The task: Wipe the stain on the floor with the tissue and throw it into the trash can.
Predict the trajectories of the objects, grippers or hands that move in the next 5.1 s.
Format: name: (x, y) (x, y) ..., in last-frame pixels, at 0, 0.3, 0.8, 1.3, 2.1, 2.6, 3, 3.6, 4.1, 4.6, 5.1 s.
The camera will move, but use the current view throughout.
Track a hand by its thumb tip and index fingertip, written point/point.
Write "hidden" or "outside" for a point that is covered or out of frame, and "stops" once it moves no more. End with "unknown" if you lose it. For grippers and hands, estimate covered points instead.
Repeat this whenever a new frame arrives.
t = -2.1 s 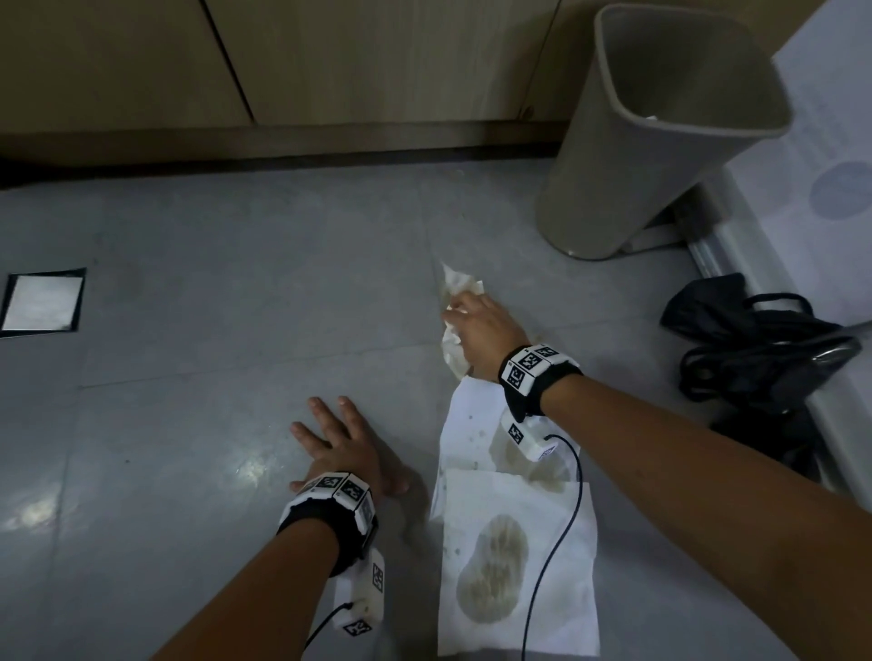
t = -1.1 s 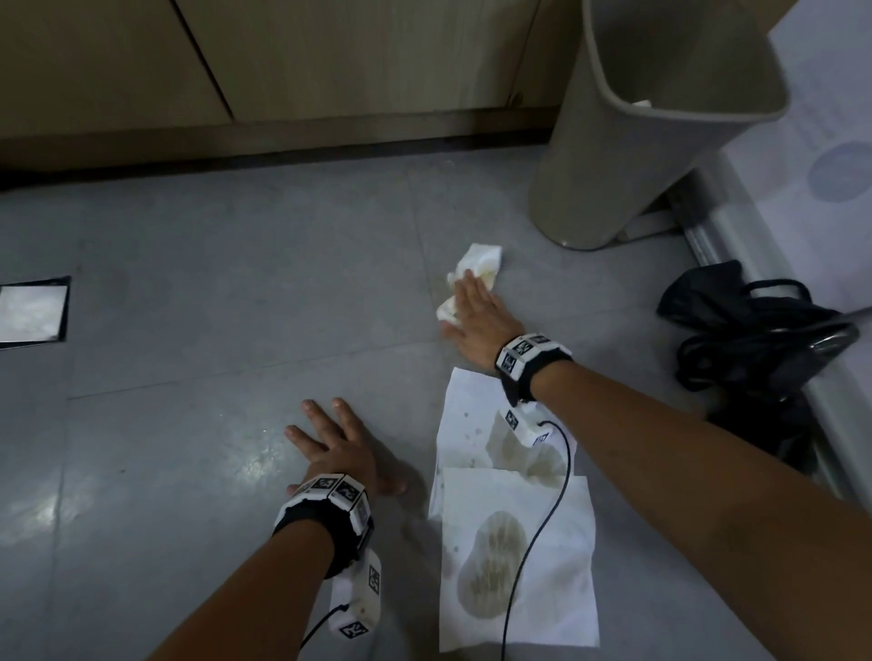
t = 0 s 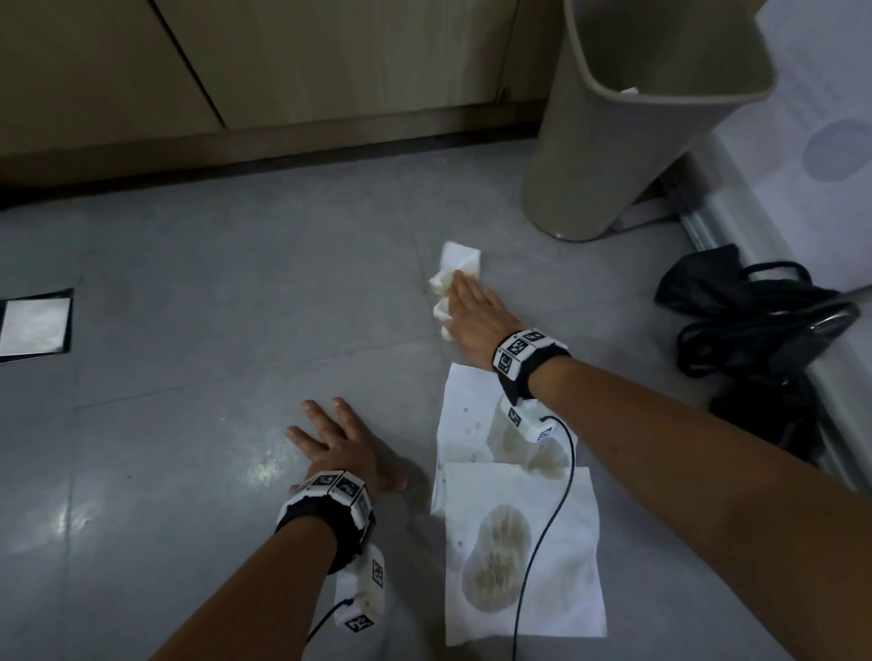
white paper tissue: (455, 279) (431, 282) (455, 272) (465, 279) (546, 315) (535, 321) (501, 333) (483, 338) (469, 225) outside hidden
left hand: (408, 482)/(332, 406) (407, 482)/(333, 405) (407, 482)/(334, 403) (409, 480)/(332, 404) (411, 484)/(334, 403) (410, 482)/(334, 404) (412, 482)/(333, 404) (412, 481)/(334, 403) (413, 479)/(333, 402) (398, 437)/(323, 400) (415, 468)/(326, 402)
right hand: (447, 323)/(452, 284) (404, 326)/(421, 280) (439, 309)/(442, 274) (451, 326)/(452, 279) (509, 359)/(513, 321) (527, 350)/(535, 311) (523, 378)/(485, 335) (510, 371)/(487, 334) (490, 229)/(474, 217) outside (541, 98)/(561, 61)

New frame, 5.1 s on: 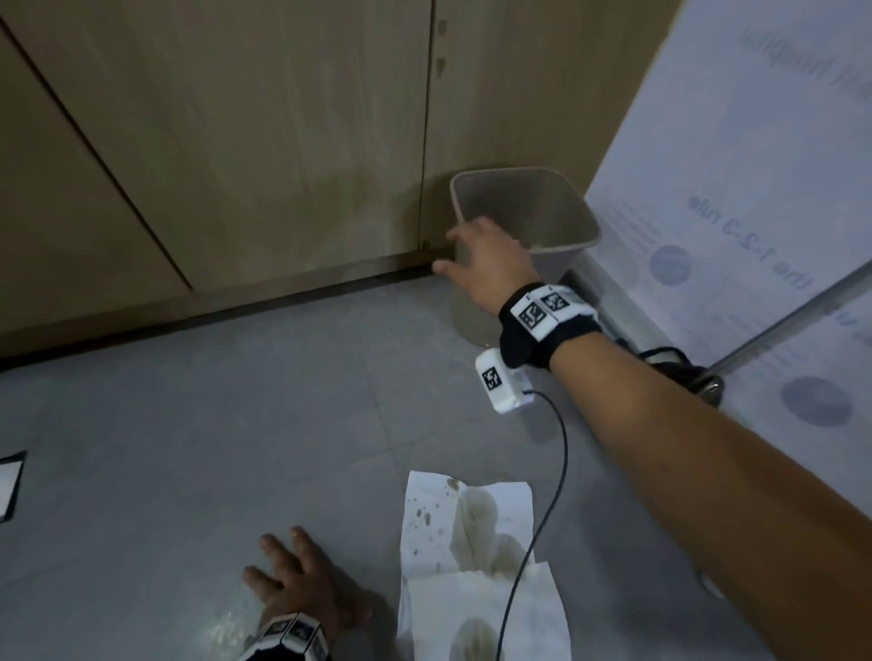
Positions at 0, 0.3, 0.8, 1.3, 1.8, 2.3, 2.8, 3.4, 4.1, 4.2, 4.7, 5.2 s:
white paper tissue with brown specks: (466, 529) (466, 529) (458, 534) (462, 498) (471, 492) (471, 475) (450, 467) (469, 445) (487, 449) (458, 460) (408, 518) (406, 517)
left hand: (378, 593)/(284, 533) (375, 602)/(288, 534) (378, 613)/(292, 534) (375, 615)/(292, 534) (379, 613)/(293, 533) (379, 600)/(289, 534) (380, 601)/(290, 533) (376, 609)/(292, 533) (376, 605)/(289, 532) (379, 607)/(292, 533) outside/(278, 583) outside/(274, 581)
right hand: (437, 262)/(449, 236) (396, 459)/(401, 436) (431, 542)/(418, 541) (474, 515)/(467, 506) (446, 526)/(466, 486) (436, 517)/(455, 473) (398, 516)/(431, 470) (428, 491)/(458, 446) (436, 490)/(474, 454) (413, 500)/(452, 461) (349, 588)/(387, 520) (350, 586)/(388, 518)

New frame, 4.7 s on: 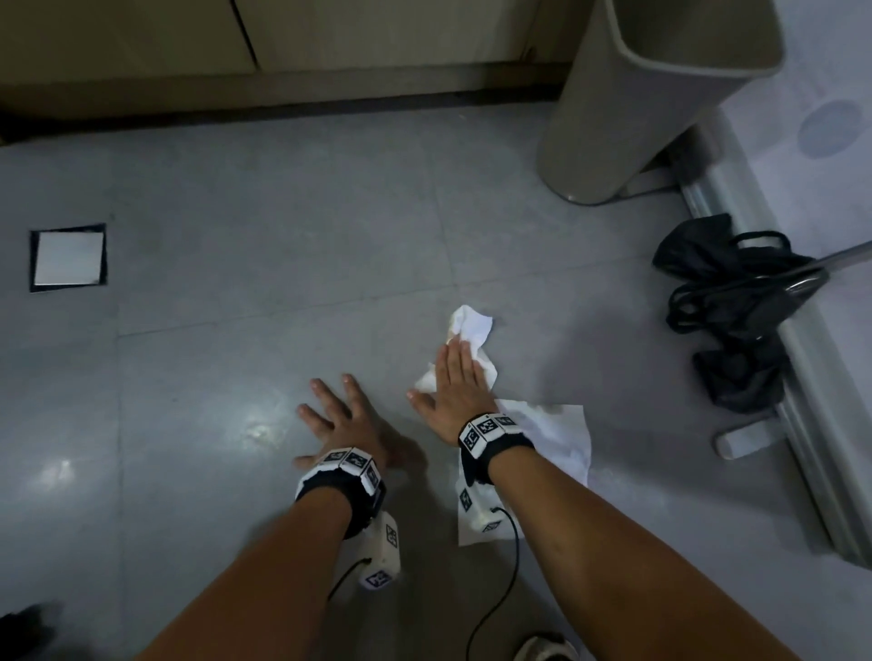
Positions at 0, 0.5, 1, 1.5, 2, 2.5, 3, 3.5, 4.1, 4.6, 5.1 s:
white paper tissue with brown specks: (462, 350) (460, 348) (479, 334) (524, 335) (555, 339) (575, 350) (538, 324) (508, 326) (432, 423) (411, 446) (434, 446)
left hand: (406, 455)/(348, 379) (408, 455)/(345, 377) (411, 453)/(353, 386) (444, 462)/(374, 411) (423, 523)/(311, 484) (427, 544)/(331, 493) (424, 544)/(329, 492) (422, 544)/(330, 491) (401, 591)/(287, 561) (394, 585)/(288, 565) (398, 581)/(288, 562)
right hand: (410, 393)/(445, 347) (412, 392)/(446, 346) (442, 378)/(468, 335) (488, 377)/(513, 336) (522, 377)/(544, 337) (537, 394)/(560, 353) (525, 369)/(532, 323) (484, 369)/(494, 320) (437, 479)/(424, 427) (379, 519)/(391, 457) (416, 509)/(418, 455)

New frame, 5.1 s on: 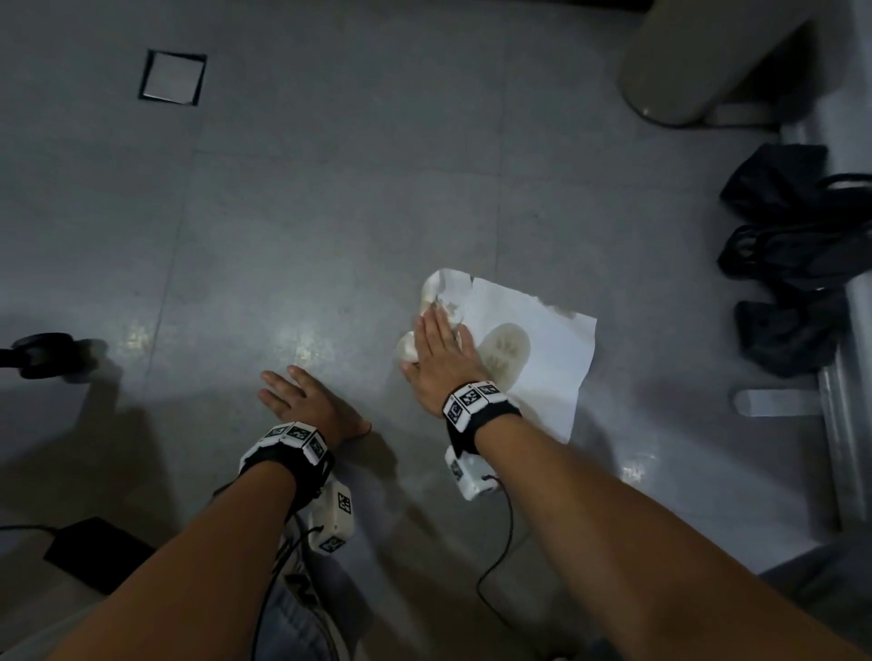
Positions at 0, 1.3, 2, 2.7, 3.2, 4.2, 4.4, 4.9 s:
white paper tissue with brown specks: (436, 308) (453, 315) (483, 253) outside hidden hidden hidden hidden
white paper tissue with oval stain: (526, 357) (526, 357) (526, 357) (526, 357) (526, 357) (491, 351) (477, 379) (481, 360)
left hand: (373, 422)/(284, 372) (369, 425)/(285, 372) (464, 395)/(399, 326) (405, 388)/(335, 353) (477, 364)/(393, 320) (439, 340)/(397, 332) (431, 347)/(394, 327) (427, 345)/(390, 327)
right hand: (404, 356)/(420, 315) (468, 350)/(449, 320) (498, 256)/(487, 241) outside outside (527, 295)/(502, 292) (500, 356)/(480, 333) (521, 369)/(494, 347)

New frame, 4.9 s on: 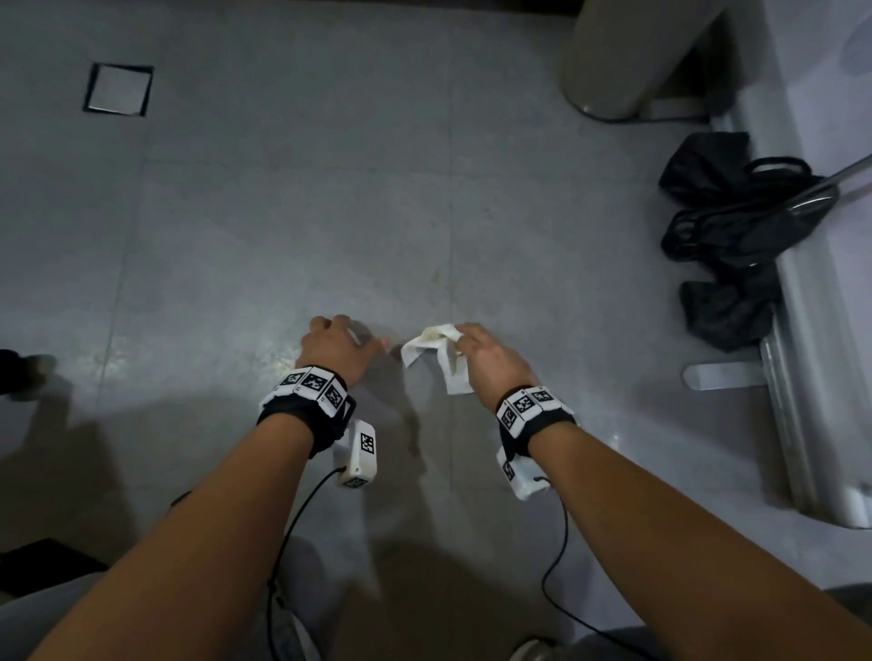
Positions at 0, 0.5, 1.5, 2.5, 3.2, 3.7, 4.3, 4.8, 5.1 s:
white paper tissue with oval stain: (439, 350) (484, 344) (474, 350) (489, 349) (482, 344) (499, 333) (468, 323) (504, 274) (506, 275)
left hand: (384, 339)/(348, 325) (381, 349)/(340, 330) (391, 352)/(338, 323) (361, 351)/(341, 331) (384, 360)/(320, 312) (382, 357)/(318, 309) (374, 370)/(325, 315) (370, 384)/(312, 331) (348, 403)/(275, 351)
right hand: (478, 358)/(452, 339) (473, 387)/(492, 341) (500, 393)/(480, 342) (456, 385)/(499, 352) (453, 381)/(492, 341) (468, 371)/(504, 335) (440, 357)/(480, 322) (473, 310)/(510, 277) (470, 308)/(511, 280)

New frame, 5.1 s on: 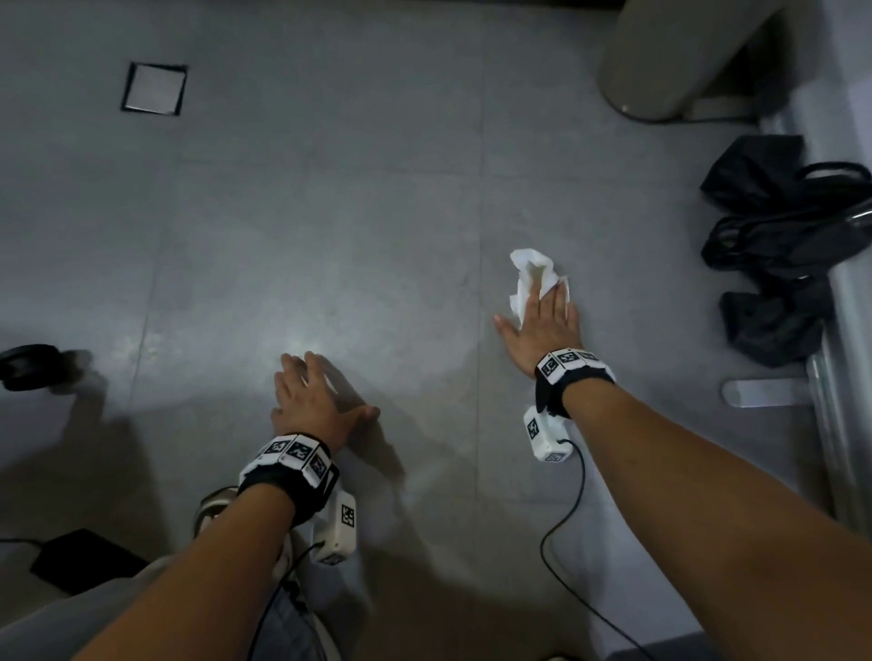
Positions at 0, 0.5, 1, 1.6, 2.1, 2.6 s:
white paper tissue with oval stain: (538, 282) (434, 301) (340, 310) (398, 216) outside outside
left hand: (374, 407)/(303, 353) (341, 401)/(285, 368) (322, 382)/(299, 377) (410, 316)/(385, 265) (460, 340)/(466, 284) (476, 343)/(467, 275)
right hand: (500, 315)/(543, 287) (403, 345)/(440, 301) (327, 359)/(345, 309) (421, 227)/(411, 195) outside outside

